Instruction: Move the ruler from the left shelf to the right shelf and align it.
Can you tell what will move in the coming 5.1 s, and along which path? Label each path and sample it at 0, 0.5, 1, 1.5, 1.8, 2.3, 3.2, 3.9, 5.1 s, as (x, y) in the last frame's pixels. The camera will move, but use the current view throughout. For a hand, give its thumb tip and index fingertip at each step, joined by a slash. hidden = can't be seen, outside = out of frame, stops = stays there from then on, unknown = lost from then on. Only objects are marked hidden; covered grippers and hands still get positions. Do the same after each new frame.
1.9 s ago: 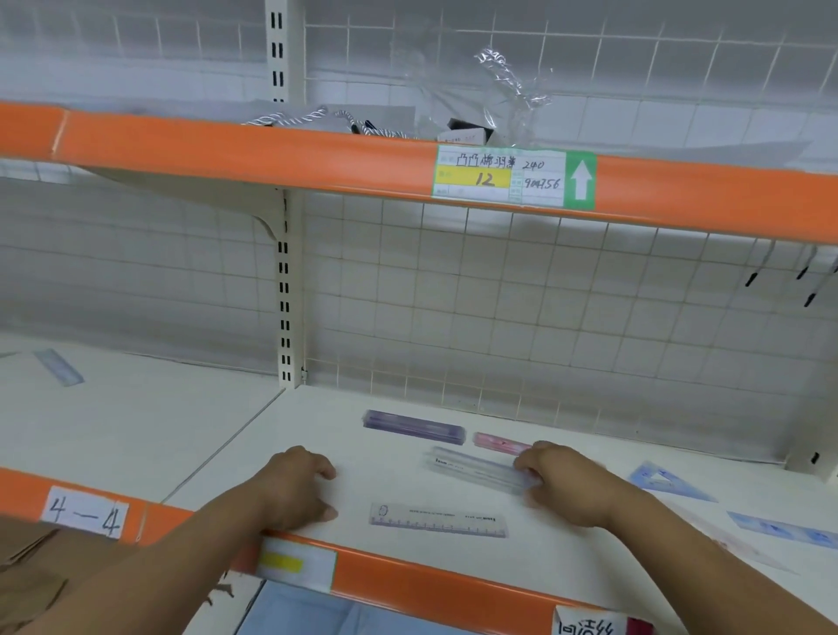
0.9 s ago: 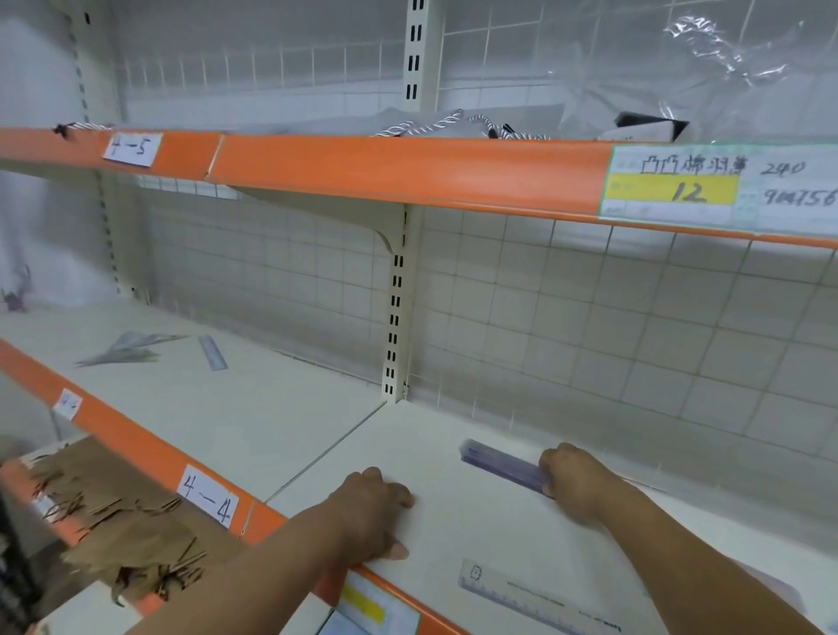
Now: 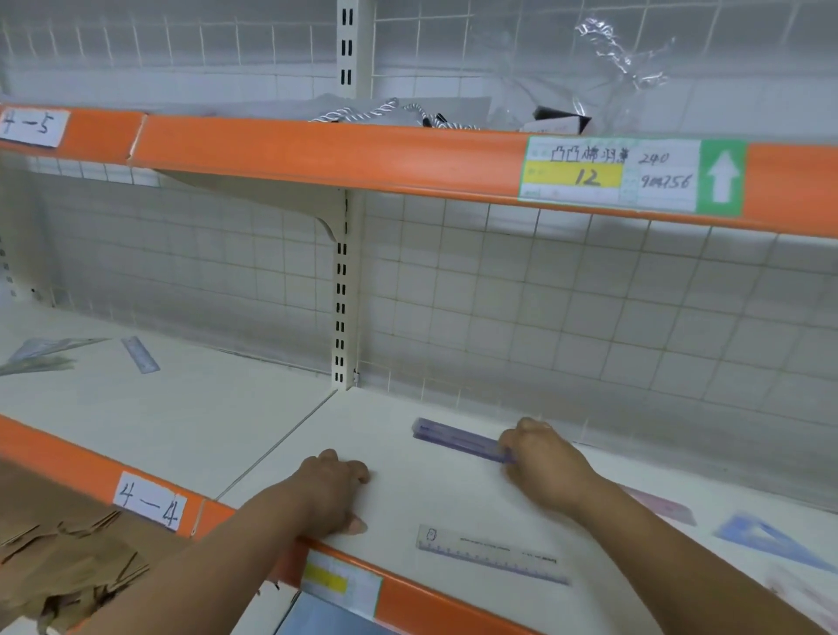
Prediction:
clear straight ruler: (492, 554) (489, 553) (479, 542) (479, 541) (475, 535) (466, 486) (460, 436) (460, 436) (468, 441)
left hand: (366, 522)/(370, 468) (373, 513)/(374, 467) (421, 549)/(424, 494) (423, 546)/(427, 502) (418, 536)/(419, 490) (400, 523)/(388, 482) (359, 517)/(362, 476) (361, 514)/(366, 469) (391, 503)/(371, 508)
right hand: (507, 455)/(501, 450) (540, 567)/(536, 541) (537, 562)/(519, 529) (524, 572)/(514, 526) (524, 557)/(525, 533) (505, 503)/(508, 500) (495, 445)/(499, 443) (492, 449)/(500, 447) (468, 510)/(496, 520)

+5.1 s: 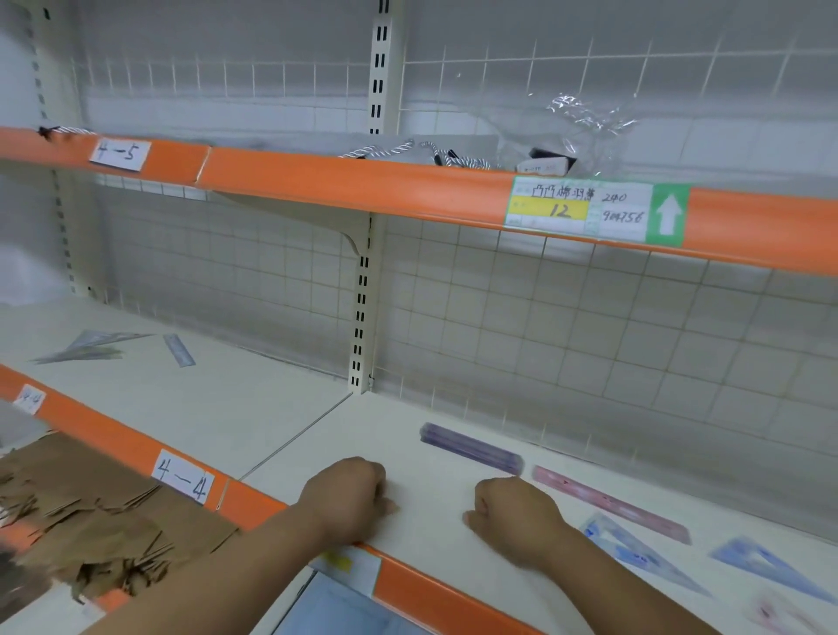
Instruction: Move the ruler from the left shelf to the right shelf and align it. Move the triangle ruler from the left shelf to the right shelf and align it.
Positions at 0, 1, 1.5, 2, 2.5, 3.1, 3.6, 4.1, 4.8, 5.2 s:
clear triangle ruler: hidden hidden hidden hidden hidden hidden (36, 350) (63, 359) (64, 359) (59, 353)
left hand: (394, 495)/(376, 498) (321, 507)/(319, 491) (17, 485)/outside outside outside outside (24, 332)/(38, 329) (39, 352)/(62, 345) (40, 359)/(66, 345) (48, 359)/(73, 343)
right hand: (465, 508)/(490, 517) (388, 510)/(413, 520) (105, 485)/(122, 491) outside outside (30, 350)/(33, 350) (66, 345)/(55, 346) (93, 354)/(103, 349) (87, 362)/(101, 358) (91, 356)/(72, 348)

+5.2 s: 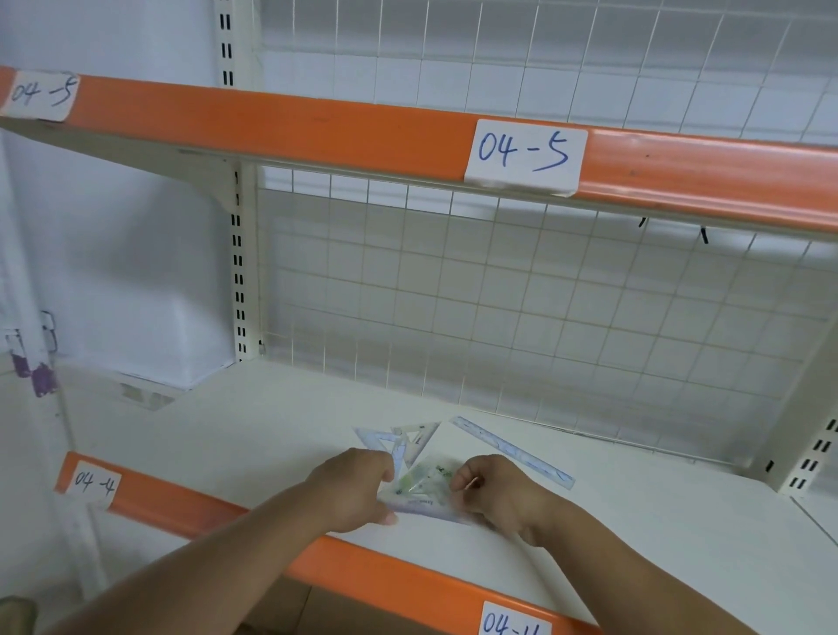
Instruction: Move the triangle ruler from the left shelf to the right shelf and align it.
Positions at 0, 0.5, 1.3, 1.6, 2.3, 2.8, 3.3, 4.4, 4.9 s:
clear triangle ruler: (409, 499) (389, 498) (362, 484) (362, 483) (362, 483) (361, 485) (363, 489) (398, 478) (432, 498)
clear triangle ruler: hidden (434, 505) (420, 495) (416, 495) (414, 495) (415, 494) (419, 494) (497, 503) (523, 527)
left hand: (397, 512)/(391, 469) (380, 499)/(372, 460) (340, 496)/(336, 460) (340, 496)/(337, 461) (340, 497)/(336, 459) (340, 497)/(334, 460) (339, 500)/(343, 465) (386, 489)/(375, 444) (418, 521)/(398, 468)
right hand: (471, 499)/(455, 496) (444, 489)/(433, 488) (423, 499)/(449, 493) (423, 510)/(452, 492) (423, 506)/(431, 467) (425, 511)/(427, 465) (427, 510)/(436, 482) (511, 520)/(517, 478) (537, 546)/(543, 515)

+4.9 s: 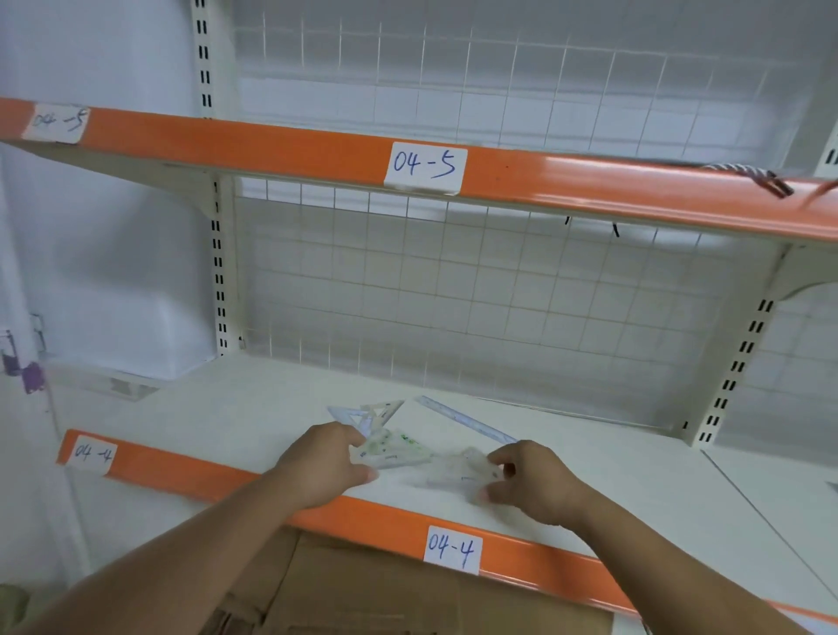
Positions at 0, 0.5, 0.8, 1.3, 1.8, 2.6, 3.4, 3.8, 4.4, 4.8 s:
clear triangle ruler: (389, 452) (418, 507) (497, 531) (754, 608) outside outside outside outside outside outside
clear triangle ruler: (465, 473) (512, 535) (610, 584) outside outside outside outside outside outside outside
left hand: (376, 469)/(361, 431) (403, 535)/(391, 482) (483, 557)/(466, 503) outside/(696, 565) outside outside outside outside outside outside
right hand: (475, 484)/(483, 463) (521, 557)/(526, 536) (625, 607)/outside outside outside outside outside outside outside outside

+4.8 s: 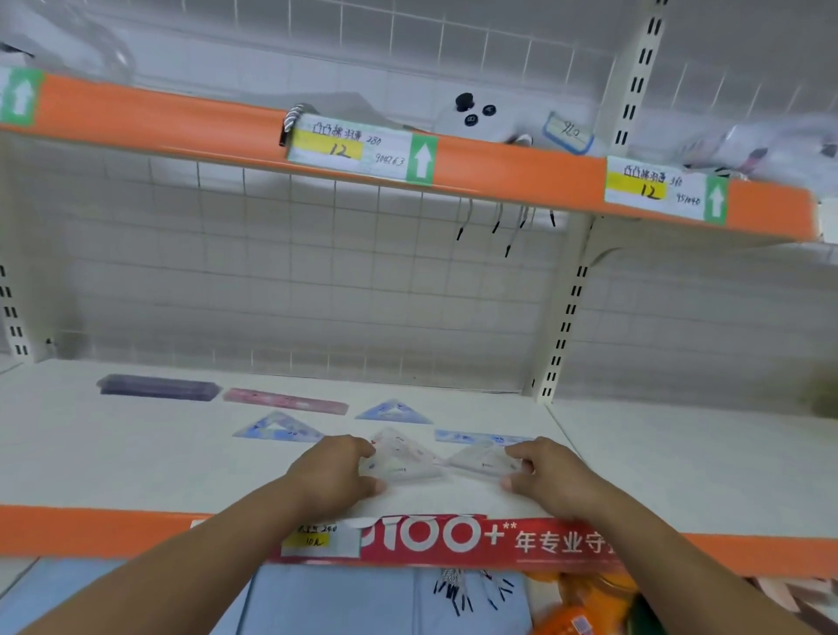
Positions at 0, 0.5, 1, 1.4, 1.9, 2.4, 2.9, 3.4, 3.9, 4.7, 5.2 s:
clear triangle ruler: (395, 463) (411, 481) (412, 486) stops
clear triangle ruler: (486, 460) (509, 478) (502, 494) (502, 494) (504, 494) (501, 491) (500, 489) (498, 485) (500, 493) (497, 479) (495, 482)
left hand: (386, 479)/(373, 442) (397, 486)/(393, 460) (397, 501)/(390, 464) (396, 501)/(389, 462) (357, 497)/(352, 453) (368, 501)/(359, 453) (367, 501)/(363, 449) stops
right hand: (497, 476)/(501, 443) (522, 494)/(519, 478) (524, 511)/(519, 474) (523, 511)/(519, 472) (535, 479)/(529, 466) (495, 509)/(508, 472) (497, 507)/(514, 475) (498, 496)/(499, 453) (509, 512)/(515, 481) (508, 486)/(504, 453) (502, 491)/(505, 461)

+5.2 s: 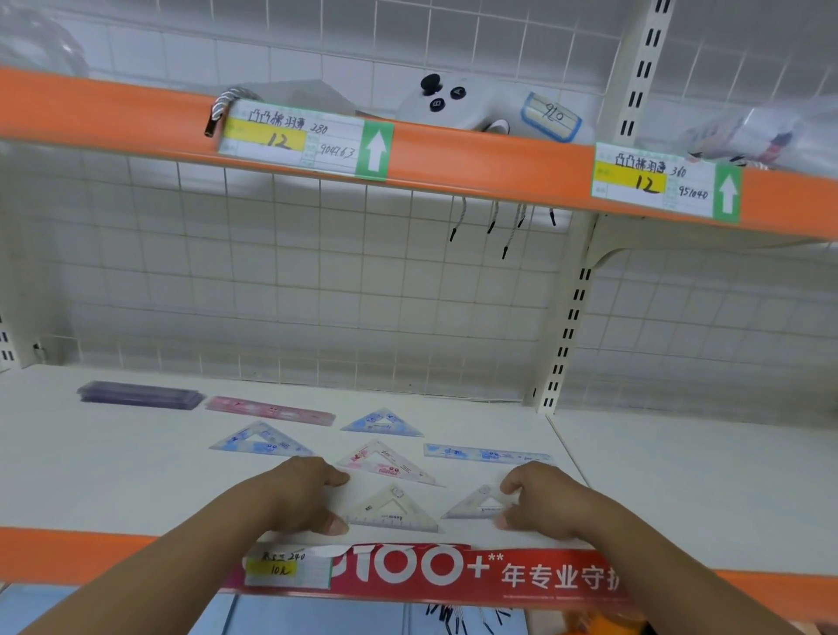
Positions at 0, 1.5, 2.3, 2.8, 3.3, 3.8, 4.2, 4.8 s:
clear triangle ruler: (484, 504) (468, 438) (466, 421) stops
left hand: (348, 523)/(348, 464) (343, 524)/(345, 467) (339, 525)/(340, 468) (340, 525)/(342, 468) (340, 525)/(343, 467) (346, 522)/(347, 466) (362, 516)/(355, 485) (364, 508)/(359, 498)
right hand: (491, 514)/(498, 480) (479, 449)/(495, 443) (470, 434)/(490, 431) (474, 431)/(483, 424) (472, 430)/(487, 410) (437, 469)/(448, 469) (406, 526)/(426, 503) (402, 531)/(428, 510)

